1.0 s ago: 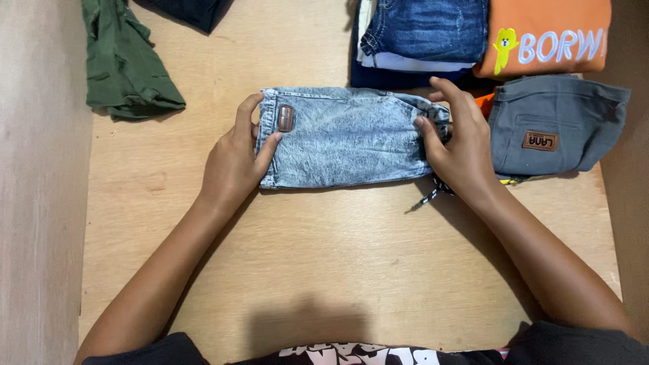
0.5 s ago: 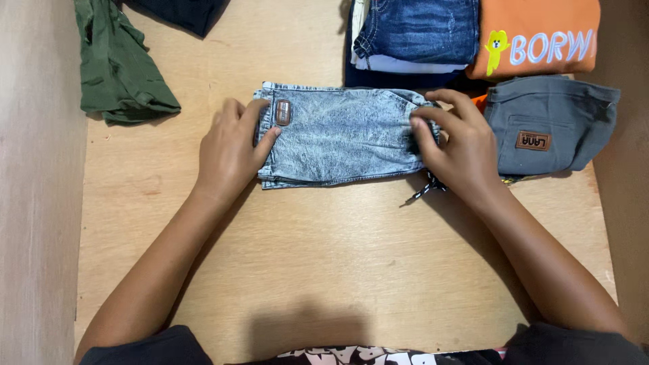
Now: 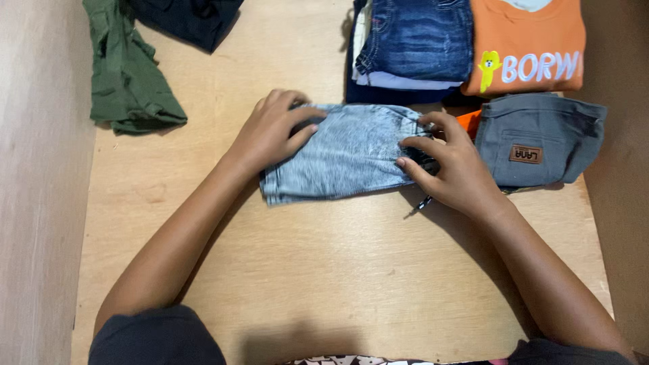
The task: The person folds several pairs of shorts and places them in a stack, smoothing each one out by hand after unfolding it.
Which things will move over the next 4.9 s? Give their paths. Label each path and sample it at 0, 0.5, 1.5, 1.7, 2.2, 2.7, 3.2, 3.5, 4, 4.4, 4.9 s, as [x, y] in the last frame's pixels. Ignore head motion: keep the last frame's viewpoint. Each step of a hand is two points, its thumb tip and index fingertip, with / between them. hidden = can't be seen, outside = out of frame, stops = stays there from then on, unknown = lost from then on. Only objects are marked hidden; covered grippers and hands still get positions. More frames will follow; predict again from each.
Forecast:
light blue acid-wash denim shorts: [345, 152] [357, 203] [358, 211] [357, 211] [352, 182] [341, 180] [337, 169] [341, 168] [341, 158] [343, 156] [338, 163]
left hand: [317, 132]/[322, 119] [317, 234]/[317, 211] [317, 251]/[323, 235] [318, 243]/[321, 230] [296, 186]/[306, 177] [291, 175]/[298, 177] [286, 171]/[284, 192] [287, 165]/[281, 183] [296, 145]/[289, 164] [332, 162]/[324, 125] [336, 166]/[318, 112]
right hand: [400, 164]/[403, 145] [399, 163]/[396, 151] [412, 256]/[380, 244] [419, 270]/[380, 245] [404, 177]/[388, 183] [379, 185]/[397, 133] [390, 159]/[391, 133] [388, 148]/[392, 127] [387, 134]/[389, 113] [362, 157]/[359, 119] [348, 165]/[348, 122]

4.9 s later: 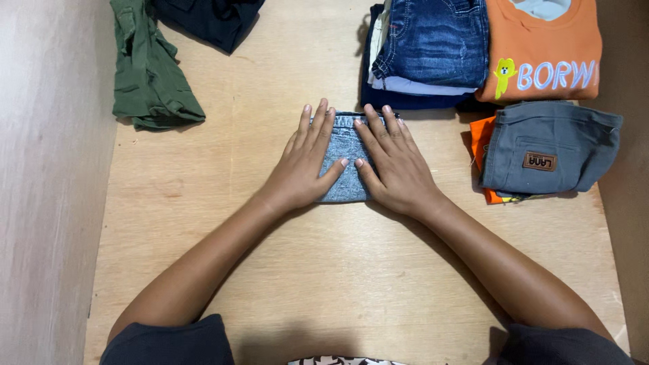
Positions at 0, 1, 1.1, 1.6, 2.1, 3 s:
light blue acid-wash denim shorts: [348, 159] [350, 159] [351, 159] [383, 178] [598, 146] [560, 150]
left hand: [345, 162]/[330, 109] [335, 151]/[340, 118] [334, 151]/[339, 119] [318, 132]/[319, 104] [328, 139]/[323, 109] [332, 150]/[324, 111]
right hand: [358, 162]/[358, 120] [367, 152]/[380, 108] [362, 147]/[380, 103] [393, 179]/[400, 149] [588, 141]/[595, 95] [552, 88]/[574, 57]

